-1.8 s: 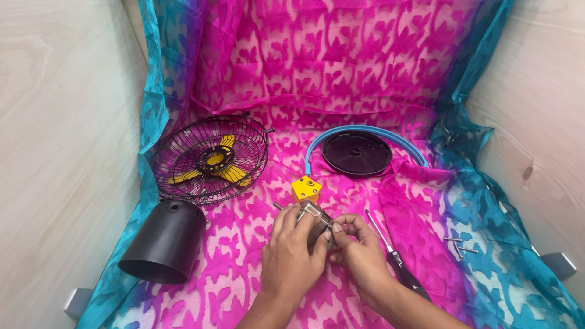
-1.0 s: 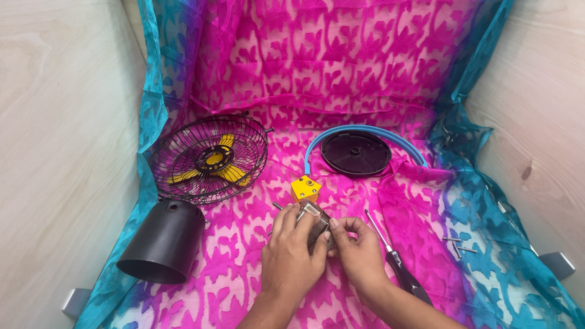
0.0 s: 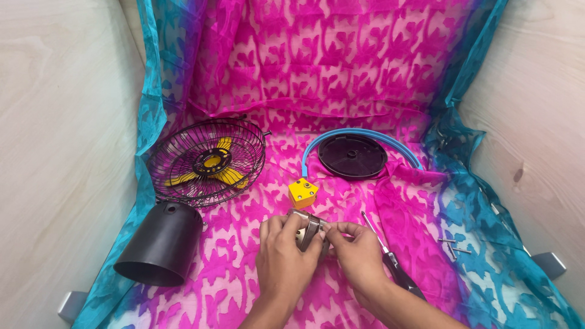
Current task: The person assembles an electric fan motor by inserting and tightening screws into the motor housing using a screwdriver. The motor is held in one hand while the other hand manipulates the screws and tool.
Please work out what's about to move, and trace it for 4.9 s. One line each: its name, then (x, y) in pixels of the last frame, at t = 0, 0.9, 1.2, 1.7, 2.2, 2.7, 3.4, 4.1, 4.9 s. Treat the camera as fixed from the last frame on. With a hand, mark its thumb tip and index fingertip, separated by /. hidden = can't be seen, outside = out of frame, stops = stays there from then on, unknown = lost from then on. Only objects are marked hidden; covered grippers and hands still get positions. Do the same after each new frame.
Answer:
metal fan motor: (307, 231) (297, 236) stops
long silver screw: (315, 225) (303, 230) (302, 230) (302, 232) (301, 231) (301, 231) (306, 232) stops
left hand: (321, 236)/(305, 223) (312, 242)/(290, 236) (311, 244)/(287, 235) (309, 245)/(287, 236) (309, 245)/(289, 239) (310, 246)/(289, 236) (317, 251)/(295, 240) stops
right hand: (327, 229)/(322, 229) (317, 229)/(316, 229) (315, 232)/(318, 228) (315, 234)/(316, 232) (313, 233)/(317, 224) (312, 229)/(308, 214) (315, 214)/(313, 226) stops

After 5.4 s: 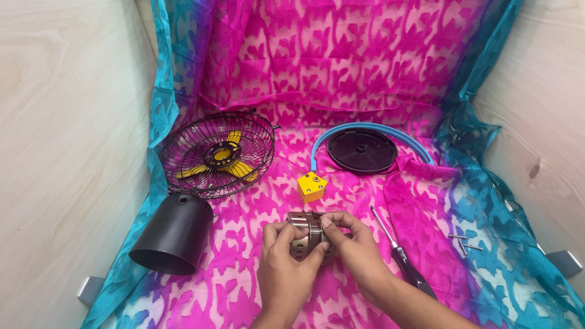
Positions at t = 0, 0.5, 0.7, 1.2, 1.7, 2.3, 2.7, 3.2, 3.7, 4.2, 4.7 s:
left hand: (325, 246)/(302, 234) (325, 246)/(302, 235) (325, 246)/(302, 234) (325, 247)/(302, 234) (325, 245)/(302, 234) (324, 246)/(302, 233) (317, 239)/(295, 230) (317, 240)/(293, 230) (317, 240)/(293, 233) (318, 242)/(294, 230) (320, 241)/(281, 216)
right hand: (325, 222)/(321, 222) (329, 224)/(321, 222) (327, 231)/(320, 221) (328, 217)/(320, 224) (328, 220)/(321, 223) (338, 225)/(327, 218) (333, 234)/(329, 220) (320, 225)/(321, 216) (321, 220)/(320, 214) (326, 218)/(323, 216) (331, 233)/(333, 219)

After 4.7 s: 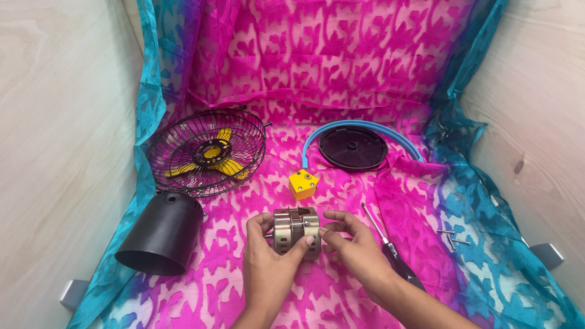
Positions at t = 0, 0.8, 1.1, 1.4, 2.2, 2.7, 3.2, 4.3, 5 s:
metal fan motor: (296, 232) (293, 209) stops
long silver screw: (446, 231) hidden hidden hidden (359, 219) (323, 240) (320, 240) (320, 240) (318, 244)
left hand: (311, 238)/(271, 215) (289, 235)/(263, 196) (286, 233)/(265, 194) (284, 238)/(268, 209) (329, 253)/(328, 242) (319, 235)/(317, 243) (312, 230)/(306, 252) (314, 231)/(309, 247) (312, 236)/(306, 253)
right hand: (321, 230)/(324, 216) (436, 225)/(433, 210) (438, 235)/(431, 225) (445, 236)/(435, 223) (359, 219)/(355, 212) (330, 241)/(324, 237) (332, 234)/(324, 231) (324, 231)/(324, 245) (325, 234)/(323, 252)

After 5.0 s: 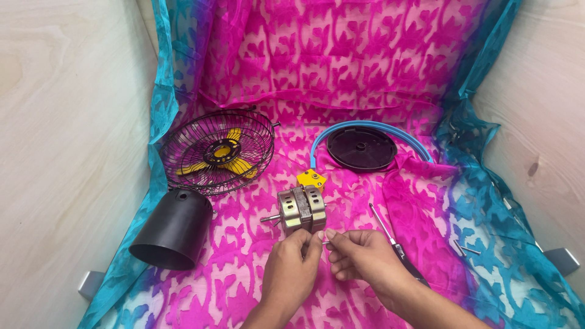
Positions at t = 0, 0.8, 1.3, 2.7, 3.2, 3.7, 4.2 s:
long silver screw: (324, 242) (321, 242) (323, 239) (319, 242) (318, 242) (318, 241) (298, 234)
left hand: (319, 236)/(312, 252) (316, 230)/(312, 252) (319, 232)/(318, 263) (315, 227)/(313, 263) (313, 233)/(314, 252) (312, 230)/(314, 254) (290, 236)/(287, 237)
right hand: (332, 234)/(330, 252) (329, 242)/(326, 244) (330, 237)/(324, 232) (328, 242)/(325, 233) (327, 243)/(324, 236) (327, 244)/(324, 235) (332, 237)/(331, 232)

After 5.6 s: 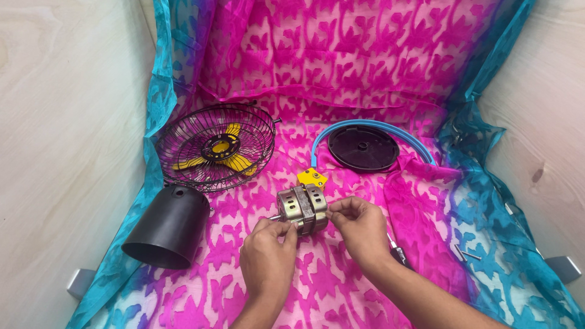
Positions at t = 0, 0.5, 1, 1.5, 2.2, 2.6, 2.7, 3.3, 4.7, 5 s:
left hand: (292, 227)/(288, 227) (295, 224)/(289, 223) (290, 220)/(287, 223) (294, 223)/(290, 228) (304, 223)/(293, 225) (303, 225)/(293, 225) (302, 225)/(292, 225) (303, 225)/(297, 229) (314, 221)/(299, 226) (314, 223)/(296, 225)
right hand: (330, 213)/(330, 210) (328, 215)/(329, 213) (327, 216)/(328, 213) (317, 222)/(319, 212) (317, 223)/(319, 219) (319, 226)/(319, 222) (319, 225)/(320, 220) (318, 225)/(317, 222) (323, 217)/(323, 211) (323, 216)/(323, 212)

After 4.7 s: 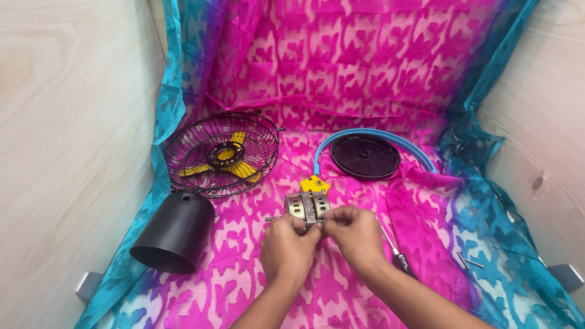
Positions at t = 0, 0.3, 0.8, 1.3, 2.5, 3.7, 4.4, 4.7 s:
right hand: (326, 224)/(327, 218) (326, 222)/(326, 218) (330, 220)/(330, 211) (328, 217)/(338, 212) (331, 220)/(329, 216) (324, 221)/(323, 216) (326, 220)/(325, 210) (322, 213)/(323, 210)

